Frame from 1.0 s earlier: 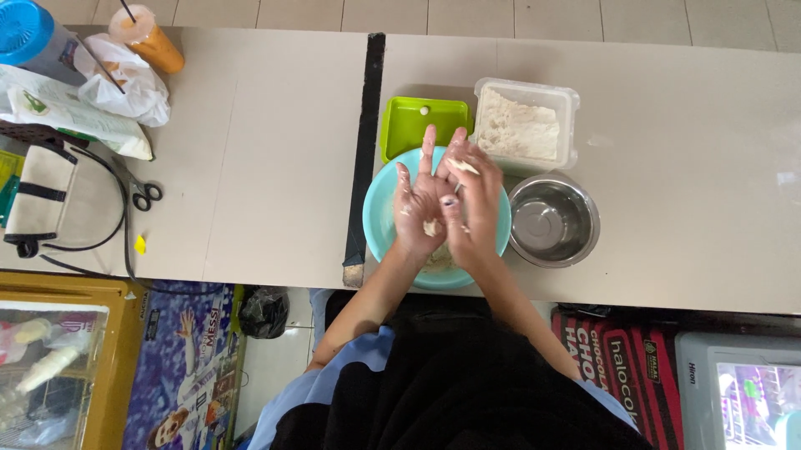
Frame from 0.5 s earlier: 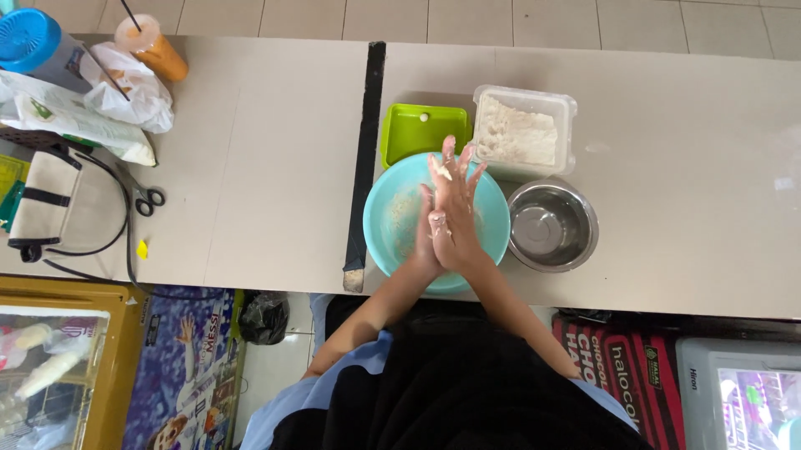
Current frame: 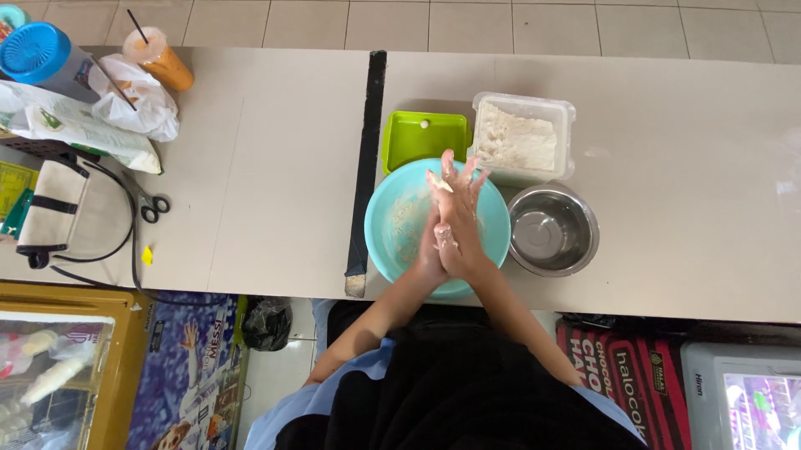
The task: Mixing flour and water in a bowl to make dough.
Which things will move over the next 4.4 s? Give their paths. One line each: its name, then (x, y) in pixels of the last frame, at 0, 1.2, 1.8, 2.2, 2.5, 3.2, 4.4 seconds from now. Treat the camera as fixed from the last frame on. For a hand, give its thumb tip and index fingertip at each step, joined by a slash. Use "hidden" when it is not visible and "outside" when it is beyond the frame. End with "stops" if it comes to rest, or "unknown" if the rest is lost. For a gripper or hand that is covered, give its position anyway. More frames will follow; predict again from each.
left hand: (425, 197)/(443, 165) (384, 183)/(409, 150) (383, 184)/(413, 154) (389, 189)/(423, 159) (398, 189)/(440, 163) (416, 195)/(459, 183) (439, 203)/(466, 189)
right hand: (440, 229)/(424, 179) (439, 249)/(424, 196) (443, 240)/(426, 189) (435, 253)/(414, 200) (460, 217)/(446, 164) (460, 217)/(438, 169) (499, 183)/(460, 153)

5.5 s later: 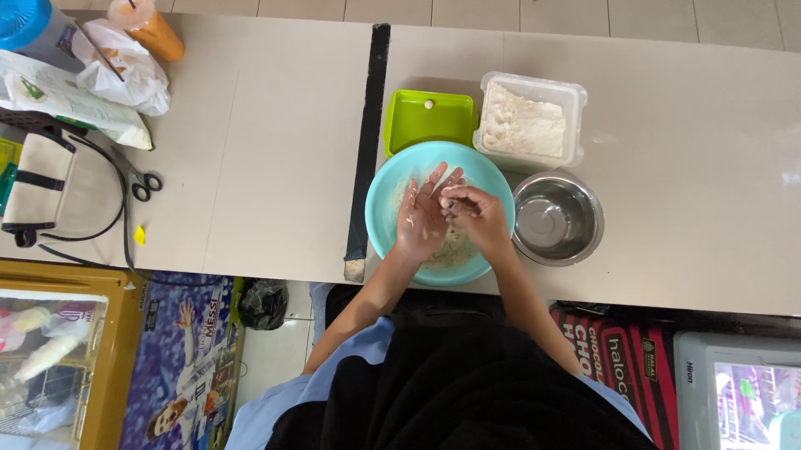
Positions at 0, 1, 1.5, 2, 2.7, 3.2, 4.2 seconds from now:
small piece of pale dough: (446, 202) hidden hidden hidden hidden (410, 202) (406, 203)
left hand: (410, 181)/(445, 166) (417, 179)/(441, 163) (414, 171)/(432, 155) (419, 174)/(438, 156) (407, 170)/(436, 149) (403, 166)/(412, 143) (398, 167)/(407, 146)
right hand: (449, 206)/(443, 196) (429, 231)/(423, 219) (435, 237)/(426, 225) (434, 229)/(424, 216) (431, 228)/(424, 216) (463, 203)/(467, 206) (446, 213)/(454, 217)

